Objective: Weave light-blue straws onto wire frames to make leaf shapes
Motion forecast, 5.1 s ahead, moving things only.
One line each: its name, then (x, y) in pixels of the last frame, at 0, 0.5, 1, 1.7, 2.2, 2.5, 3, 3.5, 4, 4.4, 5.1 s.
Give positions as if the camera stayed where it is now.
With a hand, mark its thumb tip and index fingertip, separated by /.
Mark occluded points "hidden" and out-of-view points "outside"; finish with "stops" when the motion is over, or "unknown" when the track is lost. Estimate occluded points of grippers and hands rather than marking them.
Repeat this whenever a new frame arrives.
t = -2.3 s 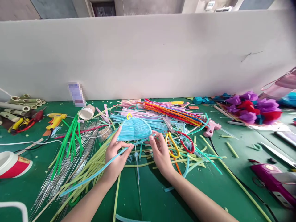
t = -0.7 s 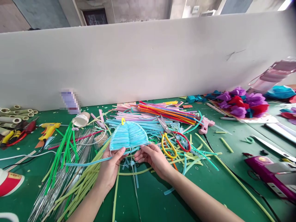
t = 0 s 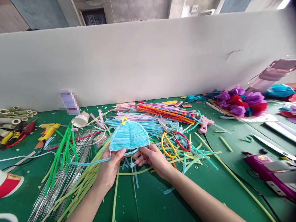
light-blue woven leaf on wire frame: (129, 138) (134, 136) (140, 132) (139, 133) (139, 132) (137, 134) (142, 130) (147, 127) (134, 137) (127, 142) (136, 144)
light-blue straw: (107, 160) (114, 154) (124, 142) (127, 155) (127, 150) (125, 143) (122, 140) (118, 127) (119, 146) (117, 152) (120, 150)
left hand: (125, 148)/(120, 136) (123, 146)/(119, 135) (106, 144)/(97, 133) (115, 154)/(119, 149) (118, 150)/(122, 142) (122, 150)/(120, 138) (115, 148)/(119, 145) (105, 142)/(99, 136) (131, 151)/(133, 147) (124, 150)/(125, 156) (128, 151)/(128, 158)
right hand: (138, 145)/(137, 150) (139, 146)/(136, 147) (142, 141)/(142, 142) (141, 142)/(138, 142) (143, 141)/(140, 141) (142, 142)/(140, 144) (148, 138)/(149, 140) (151, 135)/(149, 137) (140, 146)/(135, 150) (139, 172)/(131, 157) (136, 152)/(136, 159)

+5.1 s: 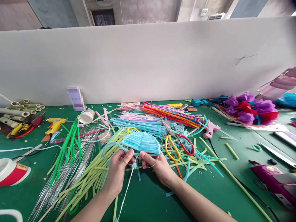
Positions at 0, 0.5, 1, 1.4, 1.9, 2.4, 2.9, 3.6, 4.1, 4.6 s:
light-blue woven leaf on wire frame: (141, 144) (140, 140) (141, 137) (140, 134) (142, 135) (142, 137) (139, 137) (128, 137) (128, 138) (125, 137)
light-blue straw: (125, 149) (131, 146) (135, 145) (132, 150) (133, 152) (133, 149) (129, 147) (120, 148) (120, 148) (118, 147)
left hand: (133, 150)/(132, 157) (135, 150)/(134, 157) (141, 157)/(144, 169) (147, 167)/(150, 181) (150, 171)/(152, 184) (145, 166)/(146, 170) (133, 157)/(130, 142) (128, 150)/(126, 147) (128, 150)/(124, 148) (126, 149)/(122, 147)
right hand: (141, 152)/(140, 159) (142, 148)/(140, 154) (141, 147)/(141, 158) (141, 151)/(141, 155) (143, 152)/(144, 155) (143, 152)/(141, 155) (143, 153)/(142, 151) (142, 152)/(144, 156) (139, 152)/(140, 158) (143, 148)/(143, 154)

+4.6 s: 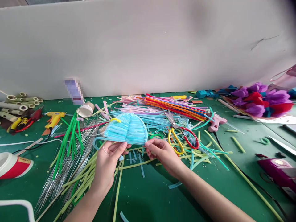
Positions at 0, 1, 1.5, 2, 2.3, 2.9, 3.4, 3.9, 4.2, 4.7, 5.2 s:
light-blue woven leaf on wire frame: (127, 131) (130, 130) (131, 129) (134, 130) (133, 129) (134, 130) (136, 131) (135, 131) (137, 132) (142, 132) (146, 130)
light-blue straw: (119, 141) (122, 140) (124, 140) (126, 141) (125, 141) (126, 142) (127, 142) (127, 142) (128, 143) (127, 142) (122, 139)
left hand: (127, 143)/(124, 141) (130, 146)/(131, 137) (133, 147)/(133, 134) (137, 148)/(140, 137) (135, 147)/(137, 135) (137, 149)/(139, 137) (138, 150)/(141, 138) (137, 150)/(138, 139) (139, 152)/(141, 141) (128, 141)/(129, 143) (124, 140)/(125, 142)
right hand: (146, 142)/(146, 148) (153, 134)/(150, 139) (155, 133)/(146, 140) (153, 134)/(149, 142) (155, 132)/(148, 140) (153, 134)/(152, 141) (153, 134)/(149, 142) (153, 136)/(150, 146) (148, 140)/(145, 145) (149, 140)/(145, 140) (151, 137)/(149, 141)

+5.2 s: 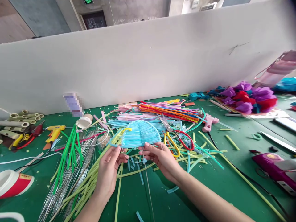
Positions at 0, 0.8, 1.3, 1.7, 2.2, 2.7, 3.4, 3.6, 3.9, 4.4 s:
light-blue woven leaf on wire frame: (141, 136) (140, 136) (142, 135) (141, 135) (141, 137) (139, 137) (139, 138) (139, 138) (141, 136) (132, 150)
light-blue straw: (118, 146) (106, 149) (115, 143) (116, 144) (112, 145) (109, 147) (130, 154) (137, 152) (141, 140) (132, 157)
left hand: (120, 147)/(122, 149) (122, 152)/(120, 148) (123, 150)/(119, 142) (122, 146)/(127, 148) (123, 148)/(128, 149) (124, 151)/(125, 151) (125, 153)/(126, 154) (125, 153)/(125, 154) (122, 146)/(129, 147) (117, 144)/(126, 142)
right hand: (145, 142)/(144, 146) (143, 145)/(140, 147) (146, 142)/(145, 145) (145, 143)/(145, 147) (144, 143)/(143, 148) (143, 144)/(141, 149) (143, 146)/(141, 148) (142, 146)/(141, 148) (145, 144)/(145, 147) (138, 154)/(138, 161)

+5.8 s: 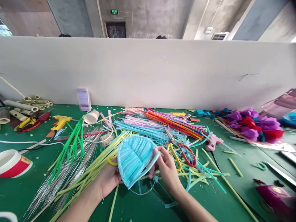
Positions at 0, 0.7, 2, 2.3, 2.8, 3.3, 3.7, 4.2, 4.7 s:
light-blue woven leaf on wire frame: (136, 160) (134, 156) (126, 146) (124, 145) (128, 145) stops
light-blue straw: (151, 165) (142, 158) (137, 135) (132, 134) (138, 136) (136, 139) (131, 140) (131, 141) (133, 142)
scissors with red and yellow handles: (177, 147) (177, 147) (159, 168) (157, 170) (152, 173) (147, 177) (145, 177) (145, 175) (145, 179)
left hand: (126, 153)/(128, 156) (128, 153)/(136, 151) (118, 146)/(127, 139) (116, 143)/(126, 138) (119, 145)/(132, 144) (119, 145)/(127, 142) (116, 145)/(123, 140) (116, 145)/(125, 141) (117, 146)/(126, 141)
right hand: (155, 148)/(154, 153) (155, 147)/(151, 152) (156, 175)/(157, 161) (156, 180)/(156, 168) (150, 184)/(150, 169) (148, 186)/(146, 171) (145, 188)/(144, 172) (146, 182)/(151, 173) (144, 184)/(151, 182)

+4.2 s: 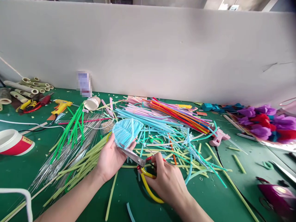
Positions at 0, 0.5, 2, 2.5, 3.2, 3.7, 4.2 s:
light-blue woven leaf on wire frame: (127, 133) (128, 134) (135, 141) (135, 141) (139, 148) (155, 139) (151, 141)
light-blue straw: (133, 129) (135, 131) (158, 151) (163, 149) hidden hidden hidden
scissors with red and yellow handles: (145, 164) (144, 167) (188, 139) (193, 136) (175, 143) (192, 138) (188, 139)
left hand: (117, 133)/(126, 129) (118, 133)/(127, 129) (129, 144)/(131, 132) (127, 140)/(130, 133) (120, 135)/(132, 137) (134, 146)/(133, 154) (133, 148)/(129, 158)
right hand: (145, 170)/(151, 162) (143, 172)/(151, 170) (172, 141)/(176, 147) (177, 139)/(184, 145) (161, 149)/(170, 153) (174, 142)/(181, 147) (171, 145)/(178, 148)

